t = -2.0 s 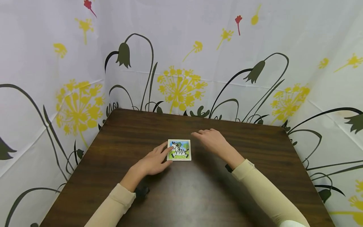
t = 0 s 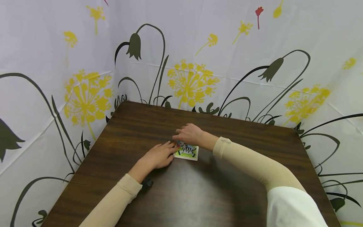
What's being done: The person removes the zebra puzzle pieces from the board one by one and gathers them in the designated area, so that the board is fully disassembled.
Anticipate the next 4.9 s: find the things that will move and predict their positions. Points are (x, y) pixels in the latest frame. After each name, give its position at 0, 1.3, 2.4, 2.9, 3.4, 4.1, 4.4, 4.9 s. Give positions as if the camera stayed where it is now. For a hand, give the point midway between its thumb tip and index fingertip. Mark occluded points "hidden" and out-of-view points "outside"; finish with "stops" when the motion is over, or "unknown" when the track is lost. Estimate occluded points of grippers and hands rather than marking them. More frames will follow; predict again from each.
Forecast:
blue and white corner puzzle piece: hidden (180, 139) (194, 140) (207, 141) (208, 141) (209, 139) stops
right hand: (171, 138) (172, 136) (188, 135) (199, 136) (202, 140) (201, 139) (194, 136) (178, 141)

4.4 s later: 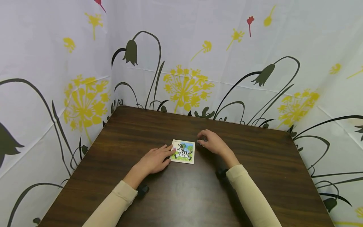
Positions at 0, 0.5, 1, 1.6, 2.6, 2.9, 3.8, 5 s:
blue and green edge puzzle piece: (183, 146) (183, 146) (183, 146) (183, 144) (182, 144) (183, 143) (185, 141) (211, 142)
right hand: (190, 140) (174, 146) (173, 146) (173, 145) (172, 145) (172, 144) (174, 142) (200, 141)

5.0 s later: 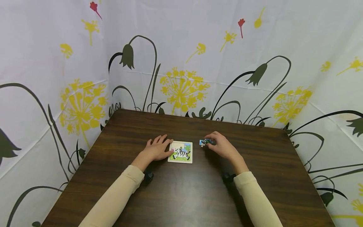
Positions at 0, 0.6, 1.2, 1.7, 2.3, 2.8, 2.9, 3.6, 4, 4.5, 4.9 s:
right hand: (198, 141) (205, 144) (208, 144) (208, 144) (196, 141) (181, 148) (180, 149) (179, 149) (178, 149) (177, 148) (179, 145)

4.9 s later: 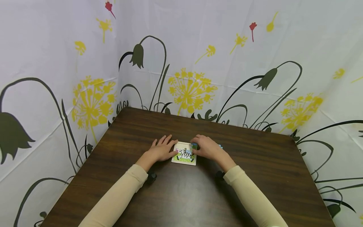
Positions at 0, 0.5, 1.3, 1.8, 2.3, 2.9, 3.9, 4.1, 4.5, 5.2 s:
blue and green corner puzzle piece: (194, 146) (204, 145) (221, 147) (232, 148) (230, 147) stops
right hand: (184, 146) (195, 145) (215, 146) (223, 147) (221, 146) (221, 146) (223, 148) (222, 145) (205, 140) (173, 150)

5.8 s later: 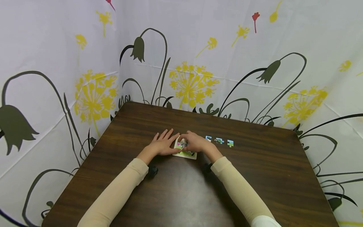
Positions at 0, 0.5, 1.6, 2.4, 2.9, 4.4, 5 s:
pink zebra muzzle puzzle piece: (180, 144) (181, 144) (183, 141) (206, 145) (208, 149) (208, 149) hidden
right hand: (173, 146) (174, 144) (176, 140) (201, 140) (205, 144) (202, 148) (193, 145)

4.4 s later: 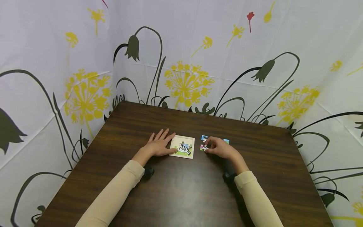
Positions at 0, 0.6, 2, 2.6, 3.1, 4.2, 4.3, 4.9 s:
black and white striped puzzle piece: (183, 147) (183, 147) (183, 145) (183, 144) (183, 144) (196, 148) (199, 148) (215, 148)
right hand: (198, 148) (190, 145) (176, 144) (176, 142) (175, 141) (191, 145) (193, 145) (209, 144)

